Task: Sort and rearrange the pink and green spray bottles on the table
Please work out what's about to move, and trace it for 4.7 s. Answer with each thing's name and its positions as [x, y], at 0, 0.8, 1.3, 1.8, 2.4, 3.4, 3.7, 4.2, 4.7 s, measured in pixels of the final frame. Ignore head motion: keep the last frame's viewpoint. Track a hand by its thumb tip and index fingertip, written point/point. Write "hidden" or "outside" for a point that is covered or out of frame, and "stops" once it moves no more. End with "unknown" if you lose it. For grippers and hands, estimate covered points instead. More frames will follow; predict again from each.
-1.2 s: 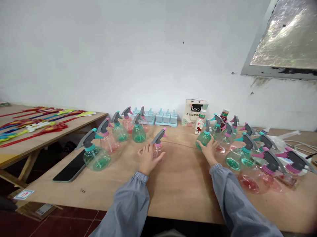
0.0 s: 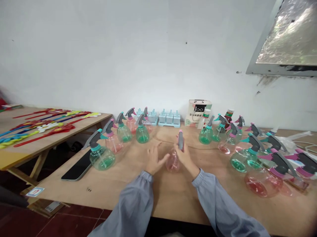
pink spray bottle: [175, 157] [182, 164] [180, 165] [184, 163] [214, 149] [215, 146] stops
green spray bottle: [142, 132] [155, 141] [157, 143] [157, 144] [157, 144] [159, 145] [165, 148] [174, 155] [177, 158]
left hand: [165, 151]/[160, 141] [158, 145]/[149, 136] [160, 149]/[151, 138] [160, 150]/[152, 139] [160, 150]/[152, 139] [162, 152]/[154, 140] [169, 156]/[160, 145] unknown
right hand: [174, 143]/[175, 136] [190, 146]/[188, 147] [187, 149]/[187, 151] [190, 147]/[187, 146] [217, 131]/[219, 132] [222, 133]/[225, 133] [203, 144]/[209, 138] [171, 147]/[180, 136] [175, 146]/[179, 138]

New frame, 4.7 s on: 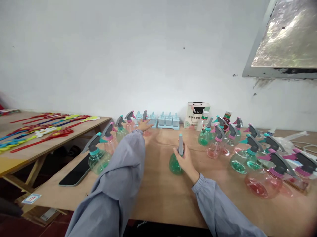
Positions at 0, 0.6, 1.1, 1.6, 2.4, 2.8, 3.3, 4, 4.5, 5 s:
green spray bottle: [177, 161] [178, 171] [178, 169] [177, 170] [218, 162] [225, 164] stops
pink spray bottle: [146, 127] [154, 145] [154, 147] [153, 146] [154, 147] [154, 147] [165, 153] [180, 166] [183, 174] [182, 174]
green spray bottle: [99, 157] [99, 157] [99, 157] [99, 157] [99, 157] [99, 157] [99, 157] [99, 157] [127, 155] [148, 154]
left hand: [153, 123]/[150, 121] [160, 151]/[160, 145] [160, 152]/[159, 143] [160, 152]/[160, 143] [160, 152]/[159, 144] [160, 152]/[159, 144] [169, 160]/[172, 149] [166, 191]/[171, 171] unknown
right hand: [175, 149]/[178, 141] [185, 144]/[177, 147] [191, 141]/[181, 146] [187, 144]/[180, 150] [222, 148]/[220, 145] [230, 149]/[229, 147] [198, 158]/[201, 150] [177, 150]/[176, 145] [189, 144]/[179, 147] [189, 146]/[182, 148]

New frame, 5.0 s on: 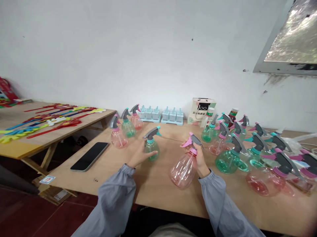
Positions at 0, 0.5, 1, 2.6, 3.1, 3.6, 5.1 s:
pink spray bottle: [185, 167] [186, 166] [199, 175] [249, 182] stops
green spray bottle: [151, 147] [159, 146] [159, 146] [171, 155] [187, 163] [187, 166] [190, 140]
pink spray bottle: [118, 136] [118, 136] [118, 136] [118, 136] [119, 135] [159, 145] [161, 145]
left hand: [157, 150]/[150, 139] [163, 149]/[154, 139] [163, 150]/[155, 139] [164, 154]/[156, 148] [130, 140]/[117, 135] [163, 152]/[155, 141] [164, 153]/[156, 142]
right hand: [193, 141]/[185, 143] [195, 141]/[191, 143] [204, 154]/[200, 153] [169, 147]/[174, 137] [199, 142]/[185, 140] [200, 143]/[185, 143] [184, 144]/[196, 134]

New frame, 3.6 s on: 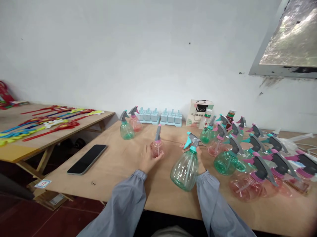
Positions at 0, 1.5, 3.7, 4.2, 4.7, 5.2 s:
green spray bottle: [186, 167] [188, 142] [193, 130] stops
pink spray bottle: [158, 146] [159, 147] [185, 166] [182, 165] [183, 165] [181, 161]
green spray bottle: [126, 128] [126, 128] [146, 141] [161, 146] stops
left hand: [162, 153]/[153, 143] [162, 155]/[155, 143] [149, 142]/[143, 138] [164, 149]/[158, 142] stops
right hand: [198, 144]/[183, 144] [182, 145]/[194, 135] [191, 141]/[178, 147] [193, 143]/[184, 145] [196, 142]/[183, 145] [192, 144]/[187, 143]

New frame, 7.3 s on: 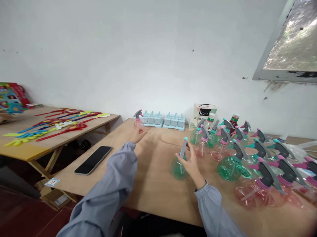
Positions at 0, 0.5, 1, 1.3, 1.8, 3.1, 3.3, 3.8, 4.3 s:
green spray bottle: [180, 164] [181, 164] [181, 171] [184, 173] [184, 171] [192, 165] [205, 167] stops
pink spray bottle: [138, 124] [140, 124] [149, 144] [152, 146] [158, 147] [161, 148] [163, 148] [163, 151] [168, 157]
left hand: [147, 131]/[143, 130] [144, 127]/[141, 122] [153, 146]/[151, 139] [157, 149]/[155, 141] [162, 152]/[161, 143] [165, 154]/[165, 146] [168, 154]/[165, 148] [168, 148]/[160, 135] [168, 145]/[168, 139]
right hand: [176, 154]/[184, 141] [180, 152]/[183, 142] [188, 148]/[183, 145] [193, 146]/[184, 147] [195, 148]/[190, 149] [196, 152]/[198, 147] [206, 154]/[209, 148] [203, 157]/[206, 149] [203, 156]/[206, 150]

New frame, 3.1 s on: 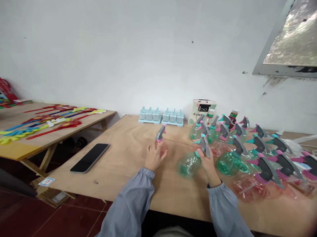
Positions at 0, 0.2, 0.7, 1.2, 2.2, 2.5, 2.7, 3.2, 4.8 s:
green spray bottle: [192, 161] [205, 163] [204, 163] [205, 162] [204, 163] [204, 163] [204, 163] [204, 163] [199, 163]
pink spray bottle: [160, 145] [163, 145] [162, 148] [168, 154] [165, 162] [166, 163] [169, 161] [166, 158] [131, 128]
left hand: [165, 151]/[164, 143] [167, 151]/[164, 145] [168, 145]/[159, 131] [167, 142]/[167, 135] [162, 137]/[163, 142] [162, 138]/[163, 142] [163, 138]/[164, 140] [157, 136]/[158, 140] [139, 133]/[128, 128]
right hand: [196, 148]/[197, 143] [206, 150]/[209, 144] [203, 153]/[206, 145] [203, 153]/[206, 146] [203, 152]/[206, 146] [203, 152]/[206, 146] [203, 152]/[206, 146] [203, 152]/[206, 146] [199, 153]/[199, 148]

